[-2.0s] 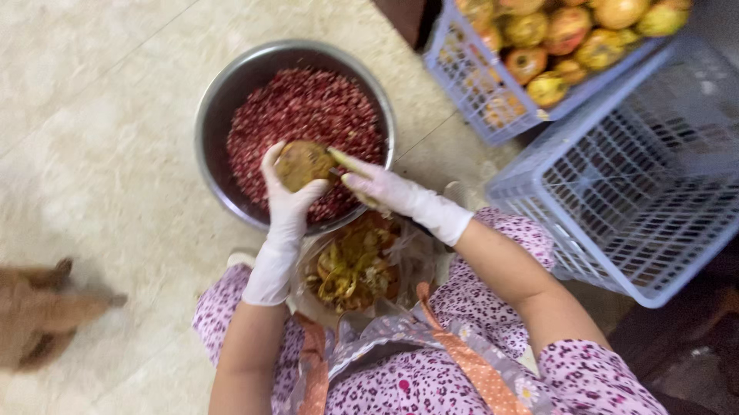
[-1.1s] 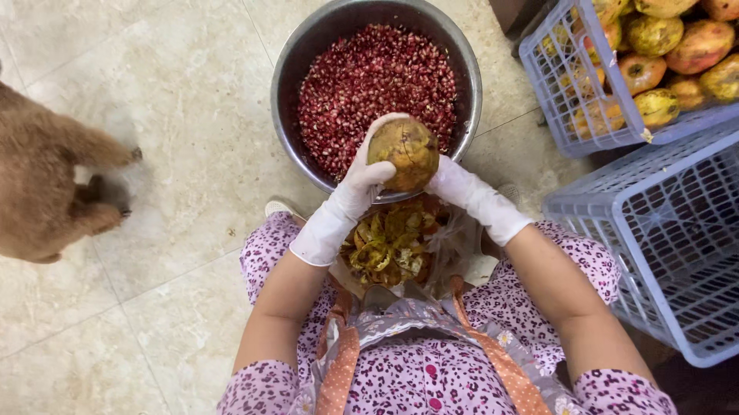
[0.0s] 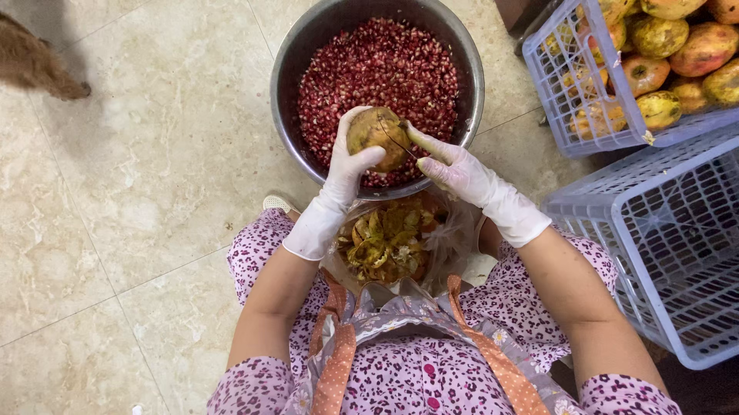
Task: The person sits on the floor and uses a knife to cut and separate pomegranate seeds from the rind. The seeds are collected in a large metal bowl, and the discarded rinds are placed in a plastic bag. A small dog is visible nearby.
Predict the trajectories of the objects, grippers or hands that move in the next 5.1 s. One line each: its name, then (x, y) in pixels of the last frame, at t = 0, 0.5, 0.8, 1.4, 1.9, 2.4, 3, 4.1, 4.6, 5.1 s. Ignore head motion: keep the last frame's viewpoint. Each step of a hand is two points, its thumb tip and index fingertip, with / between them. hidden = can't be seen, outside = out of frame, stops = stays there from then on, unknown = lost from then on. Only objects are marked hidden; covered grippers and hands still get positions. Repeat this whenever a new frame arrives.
yellow-brown pomegranate: (379, 138) (383, 134) (382, 133) (388, 142) (392, 138) (380, 137) (375, 150) (327, 130) stops
black-handled knife: (420, 161) (421, 143) (421, 157) (421, 146) (446, 178) (452, 176) (457, 174) (441, 205) (447, 213) (452, 218)
pomegranate rind cap: hidden hidden hidden hidden (418, 107) (409, 110) (429, 101) (382, 126) (400, 218) hidden
left hand: (383, 152)/(369, 110) (355, 117)/(368, 108) (379, 140)/(372, 106) (369, 128)/(396, 132) (375, 139)/(386, 115) (370, 134)/(370, 108) (389, 177)/(381, 127) (382, 136)/(371, 136) (395, 226)/(388, 219) (417, 254)/(422, 221)
right hand: (421, 164)/(412, 131) (419, 151)/(412, 126) (414, 161)/(417, 123) (411, 153)/(413, 127) (442, 119)/(420, 126) (440, 120)/(411, 118) (456, 107)/(442, 127) (411, 143)/(401, 124) (432, 205)/(433, 205) (449, 229)/(459, 222)

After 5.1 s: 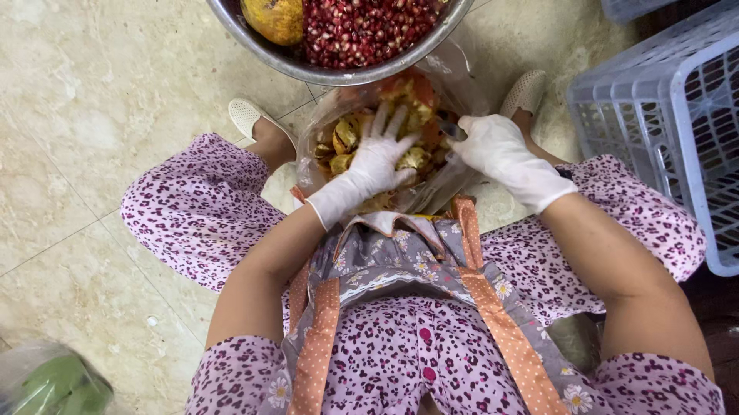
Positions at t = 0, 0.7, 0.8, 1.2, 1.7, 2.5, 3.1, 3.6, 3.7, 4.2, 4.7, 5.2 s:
yellow-brown pomegranate: (274, 16) (274, 16) (274, 16) outside outside outside (329, 5) outside outside outside (336, 1) outside
black-handled knife: (453, 129) (464, 124) (463, 116) (460, 75) (429, 98) (386, 44) (398, 44) (405, 60) (434, 105) (387, 40) (393, 40) (426, 102)
left hand: (411, 174)/(417, 134) (414, 145)/(418, 127) (371, 83)/(371, 67) (314, 21)/outside outside outside outside outside outside outside outside outside
right hand: (449, 144)/(461, 133) (452, 135)/(451, 113) (455, 96)/(449, 66) outside (382, 38)/outside (370, 55)/outside (386, 55)/outside (389, 48)/outside (383, 43)/outside (374, 38)/outside (384, 41)/outside (377, 40)/outside

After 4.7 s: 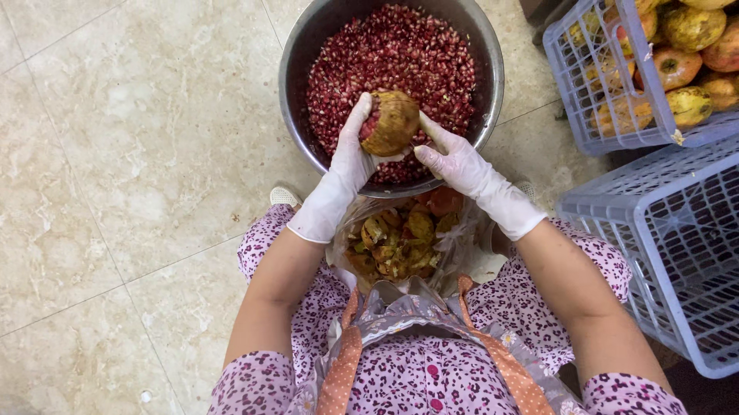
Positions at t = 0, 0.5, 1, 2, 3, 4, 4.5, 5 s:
yellow-brown pomegranate: (389, 123) (383, 101) (391, 109) (384, 105) (387, 109) (386, 121) (392, 114) (411, 111)
black-handled knife: (420, 149) (443, 193) (423, 149) (449, 193) (424, 155) (414, 156) (448, 184) (444, 163)
left hand: (360, 96)/(391, 98) (384, 106)/(359, 87) (388, 109)/(378, 77) (383, 105)/(369, 75) (371, 102)/(373, 90) (370, 96)/(381, 89) (382, 92)/(386, 94) (417, 124)/(389, 97)
right hand: (415, 149)/(418, 104) (413, 148)/(408, 115) (415, 149)/(424, 98) (417, 145)/(410, 117) (413, 159)/(412, 118) (413, 155)/(419, 111) (425, 109)/(426, 95) (444, 72)/(420, 83)

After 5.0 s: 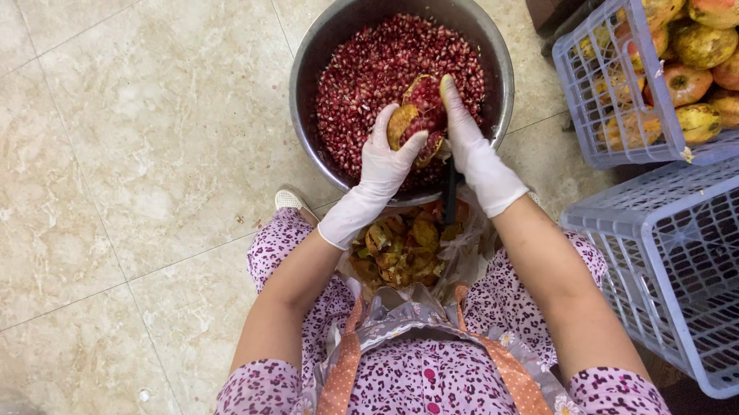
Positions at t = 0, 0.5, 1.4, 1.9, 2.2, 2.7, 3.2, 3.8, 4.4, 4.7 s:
yellow-brown pomegranate: (418, 119) (405, 112) (419, 105) (399, 111) (396, 81) (379, 94) (384, 98) (384, 90) stops
black-handled knife: (449, 171) (452, 157) (471, 162) (505, 115) (502, 88) (438, 103) (424, 107) (398, 118) (422, 130) (416, 134)
left hand: (423, 132)/(397, 105) (352, 90)/(395, 102) (387, 113)/(370, 84) (440, 107)/(420, 85) (400, 53)/(384, 53) (364, 114)/(364, 111) (356, 106)/(378, 101) (353, 88)/(376, 81) (374, 108)/(388, 104) (380, 105)/(393, 104)
right hand: (451, 82)/(427, 92) (413, 125)/(423, 93) (480, 72)/(467, 70) (575, 71)/(507, 94) (546, 71)/(512, 67) (458, 153)/(437, 103) (436, 154)/(456, 117) (403, 159)/(398, 157) (407, 169)/(404, 162) (405, 171)/(402, 162)

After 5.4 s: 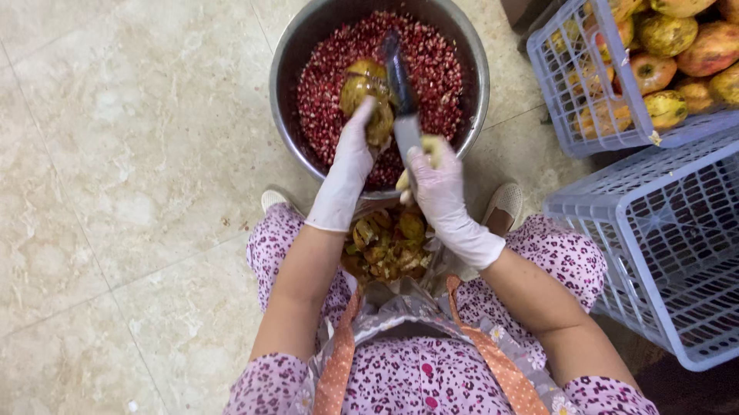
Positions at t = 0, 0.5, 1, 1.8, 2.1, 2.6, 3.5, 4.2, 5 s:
yellow-brown pomegranate: (368, 100) (380, 102) (385, 96) (377, 93) (382, 90) (381, 87) stops
black-handled knife: (405, 113) (403, 124) (392, 130) (417, 120) (400, 134) (427, 128) (398, 132) (424, 119) (408, 126)
left hand: (365, 100)/(377, 99) (360, 97)/(370, 92) (376, 101)/(378, 108) (365, 91)/(374, 88) (364, 97)/(380, 90) (367, 94)/(383, 88) (368, 99)/(383, 87) (379, 99)/(383, 87) (388, 88)/(392, 95)
right hand: (413, 144)/(409, 143) (413, 148)/(404, 152) (409, 154)/(406, 149) (425, 142)/(417, 143) (405, 160)/(399, 162) (407, 166)/(405, 157) (406, 170)/(403, 168) (421, 161)/(414, 161) (419, 157)/(417, 151)

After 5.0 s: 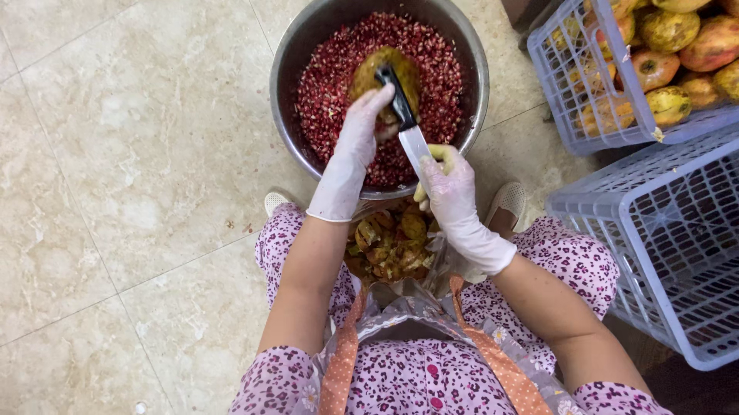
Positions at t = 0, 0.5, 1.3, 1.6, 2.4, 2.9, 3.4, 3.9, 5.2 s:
yellow-brown pomegranate: (381, 83) (374, 72) (370, 76) (356, 75) (352, 91) (359, 89) (353, 88) (358, 91) (355, 94)
black-handled knife: (409, 127) (435, 105) (422, 117) (410, 124) (388, 128) (414, 127) (398, 117) (392, 128) (399, 124)
left hand: (388, 89)/(393, 96) (376, 89)/(382, 68) (340, 85)/(359, 72) (365, 87)/(355, 68) (345, 90)/(365, 85) (348, 87)/(370, 83) (348, 88)/(365, 81) (362, 105)/(364, 80) (365, 99)/(356, 86)
right hand: (421, 157)/(418, 151) (445, 130)/(441, 128) (431, 143)/(430, 139) (420, 154)/(419, 150) (400, 163)/(398, 165) (402, 170)/(401, 161) (405, 160)/(405, 154) (407, 158)/(406, 154) (414, 151)/(402, 156)

